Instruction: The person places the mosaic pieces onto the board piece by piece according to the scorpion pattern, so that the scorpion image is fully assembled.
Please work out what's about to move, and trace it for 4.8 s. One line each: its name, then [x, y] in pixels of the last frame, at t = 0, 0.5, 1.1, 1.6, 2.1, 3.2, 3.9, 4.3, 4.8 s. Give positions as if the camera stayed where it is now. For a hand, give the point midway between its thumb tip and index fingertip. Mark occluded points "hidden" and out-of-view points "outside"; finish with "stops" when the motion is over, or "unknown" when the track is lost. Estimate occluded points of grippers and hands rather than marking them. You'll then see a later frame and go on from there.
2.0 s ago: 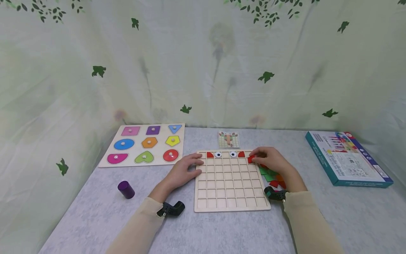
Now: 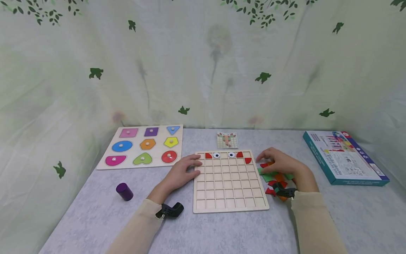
green square mosaic piece: [261, 171] [261, 170] [262, 168] [262, 164] [258, 159] [243, 160] stops
right hand: [252, 166] [253, 169] [254, 168] [254, 161] [249, 153] [236, 160] [235, 161] [235, 161] [239, 157]

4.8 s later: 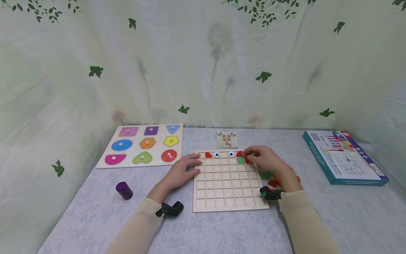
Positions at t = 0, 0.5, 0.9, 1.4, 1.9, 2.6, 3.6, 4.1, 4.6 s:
red quarter-circle mosaic piece: [265, 163] [265, 163] [265, 163] [264, 161] [264, 160] [260, 157] [243, 155] [236, 158] [232, 159]
right hand: [239, 156] [252, 154] [257, 161] [258, 162] [257, 160] [253, 155] [236, 154] [228, 157] [224, 158]

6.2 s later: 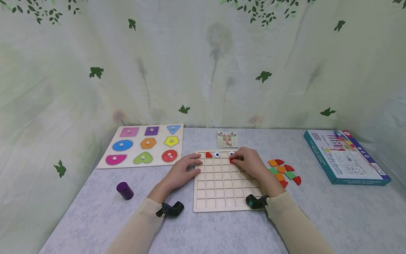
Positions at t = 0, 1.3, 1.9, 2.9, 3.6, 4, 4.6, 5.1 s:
orange square mosaic piece: [273, 163] [273, 163] [273, 163] [268, 161] [256, 154] [249, 154] [235, 157] [230, 161]
right hand: [225, 160] [253, 154] [261, 161] [258, 160] [248, 155] [242, 155] [229, 158] [223, 160]

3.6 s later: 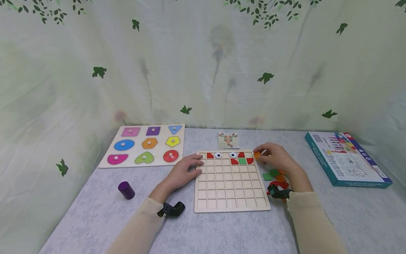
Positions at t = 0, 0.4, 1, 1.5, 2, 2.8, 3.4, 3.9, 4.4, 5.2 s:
orange square mosaic piece: [258, 155] [250, 155] [236, 158] [231, 161] [228, 161] stops
right hand: [249, 156] [243, 156] [230, 159] [224, 161] [222, 161] [221, 161] [226, 160] [250, 152] [266, 155] [268, 163]

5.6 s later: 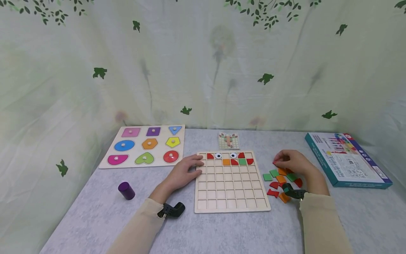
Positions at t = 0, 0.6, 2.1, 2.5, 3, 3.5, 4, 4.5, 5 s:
red quarter-circle mosaic piece: [277, 162] [269, 155] [223, 157] [220, 161] stops
right hand: [268, 163] [260, 156] [217, 155] [214, 158] [214, 160] [214, 159] [214, 159] [215, 159] [214, 163]

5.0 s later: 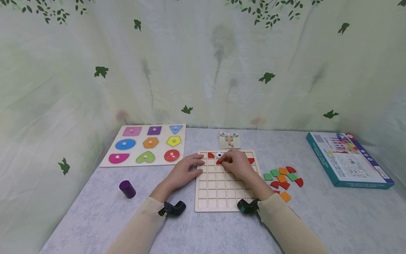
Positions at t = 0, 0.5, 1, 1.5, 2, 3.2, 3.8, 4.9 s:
green square mosaic piece: [268, 176] [268, 176] [268, 176] [268, 176] [268, 176] [268, 176] [267, 174] [251, 162]
right hand: [214, 162] [215, 163] [214, 161] [220, 156] [237, 159] [259, 175] [260, 175] [244, 164]

